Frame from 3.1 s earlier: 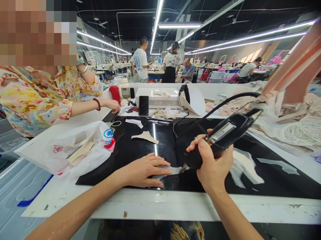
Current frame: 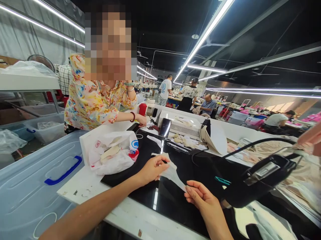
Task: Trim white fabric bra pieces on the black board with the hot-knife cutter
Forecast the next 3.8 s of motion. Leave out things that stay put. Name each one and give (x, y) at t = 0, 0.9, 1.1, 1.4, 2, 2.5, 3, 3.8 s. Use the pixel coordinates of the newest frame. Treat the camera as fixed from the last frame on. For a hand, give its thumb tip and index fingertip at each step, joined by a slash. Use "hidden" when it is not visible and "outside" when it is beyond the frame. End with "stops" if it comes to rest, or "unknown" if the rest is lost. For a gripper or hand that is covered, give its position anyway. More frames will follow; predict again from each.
sheer white mesh piece: (172, 173) (171, 162) (169, 155) (165, 154) stops
left hand: (172, 166)/(169, 163) (171, 158)/(169, 155) (167, 151)/(167, 148) (163, 152)/(166, 148) (161, 155)/(164, 152) (165, 151)/(168, 149) (203, 211)/(207, 211) outside/(233, 238)
right hand: (187, 186)/(186, 184) (174, 166)/(173, 170) (174, 156)/(171, 159) (170, 155)/(167, 158) (168, 159)/(167, 162) (172, 171)/(169, 171) unknown

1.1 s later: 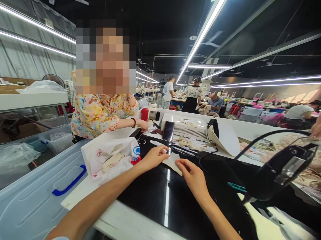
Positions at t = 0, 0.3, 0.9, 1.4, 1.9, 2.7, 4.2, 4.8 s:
sheer white mesh piece: hidden hidden hidden hidden hidden (306, 232) (309, 200) outside
left hand: (170, 157)/(170, 153) (167, 157)/(170, 153) (166, 161)/(168, 157) (169, 156)/(172, 154) (215, 225)/(221, 225) outside outside (231, 208)/(242, 236)
right hand: (177, 162)/(175, 165) (174, 161)/(171, 164) (173, 164)/(172, 168) (176, 178)/(173, 179) unknown

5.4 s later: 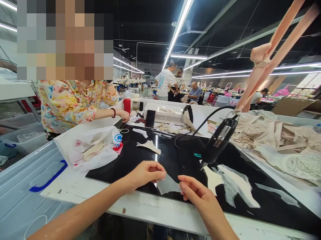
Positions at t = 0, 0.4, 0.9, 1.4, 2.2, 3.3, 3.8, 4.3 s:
sheer white mesh piece: (168, 185) (159, 181) (158, 180) (166, 194) (160, 173) stops
left hand: (168, 175)/(165, 177) (157, 171)/(155, 174) (155, 170)/(152, 172) (166, 182)/(162, 184) (156, 175)/(156, 177) (150, 165)/(148, 174) stops
right hand: (181, 181)/(178, 179) (174, 183)/(173, 187) (169, 189)/(170, 194) (171, 184)/(165, 186) (167, 176)/(163, 180) (230, 195)/(232, 197) (242, 187)/(240, 194) (252, 180)/(248, 184)

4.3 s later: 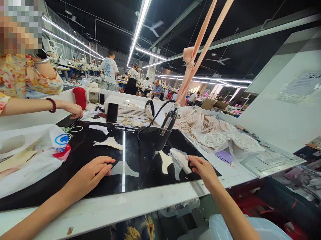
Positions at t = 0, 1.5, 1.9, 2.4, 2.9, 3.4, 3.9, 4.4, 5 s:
sheer white mesh piece: (180, 158) (130, 187) (128, 182) (118, 178) (113, 181) (90, 189) (105, 193) (113, 188) (114, 184)
left hand: (109, 167)/(107, 177) (132, 186)/(126, 192) (123, 194)/(118, 192) (103, 175)/(97, 185) (97, 175)/(90, 187) (87, 183)/(86, 188) (96, 191)/(97, 196) (112, 192)/(108, 195) (115, 187)/(115, 189)
right hand: (188, 157)/(186, 160) (144, 167)/(133, 180) (137, 174)/(137, 184) (135, 172)/(136, 185) (129, 179)/(133, 193) (126, 182)/(119, 194) (112, 187)/(112, 193) (117, 182)/(122, 185) (115, 177)/(117, 183)

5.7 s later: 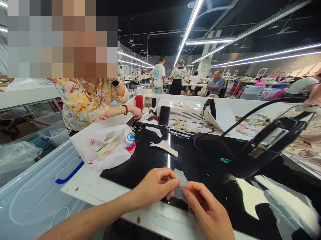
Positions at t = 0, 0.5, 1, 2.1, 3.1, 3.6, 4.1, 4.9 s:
black hot-knife cutter: (268, 147) (268, 147) (268, 147) (268, 147) (268, 147) (268, 147) (268, 147) (223, 140)
sheer white mesh piece: (180, 189) (181, 179) (179, 180) (179, 180) (182, 179) (185, 182) (193, 191) (193, 191)
left hand: (181, 182)/(176, 187) (177, 172)/(177, 170) (176, 175)/(171, 177) (175, 174)/(172, 176) (182, 184)/(181, 180) (186, 186)/(182, 179) (189, 197)/(182, 186) (191, 198)/(185, 186)
right hand: (184, 189)/(184, 192) (188, 178)/(182, 173) (185, 181)/(181, 178) (185, 180)/(180, 177) (185, 179)/(181, 179) (193, 187)/(189, 184) unknown

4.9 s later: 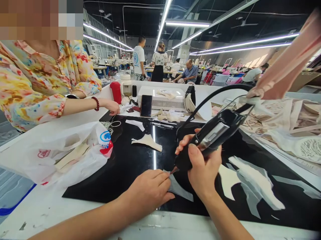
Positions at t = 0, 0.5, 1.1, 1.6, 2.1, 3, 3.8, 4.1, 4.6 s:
black hot-knife cutter: (212, 137) (211, 137) (209, 138) (203, 136) (198, 135) (247, 162) (237, 159) (247, 162) (244, 161)
left hand: (176, 198)/(170, 184) (177, 198)/(171, 184) (176, 197)/(170, 183) (176, 199)/(170, 184) (175, 198)/(171, 184) (175, 199)/(175, 187) (185, 210)/(187, 198) (187, 209)/(186, 197) (184, 208)/(187, 199)
right hand: (187, 144)/(197, 134) (188, 142)/(198, 136) (188, 139)/(197, 133) (185, 138)/(192, 134) (181, 138)/(190, 134) (220, 165)/(231, 154) (216, 163)/(228, 152) (222, 168)/(233, 157) (221, 167)/(232, 157)

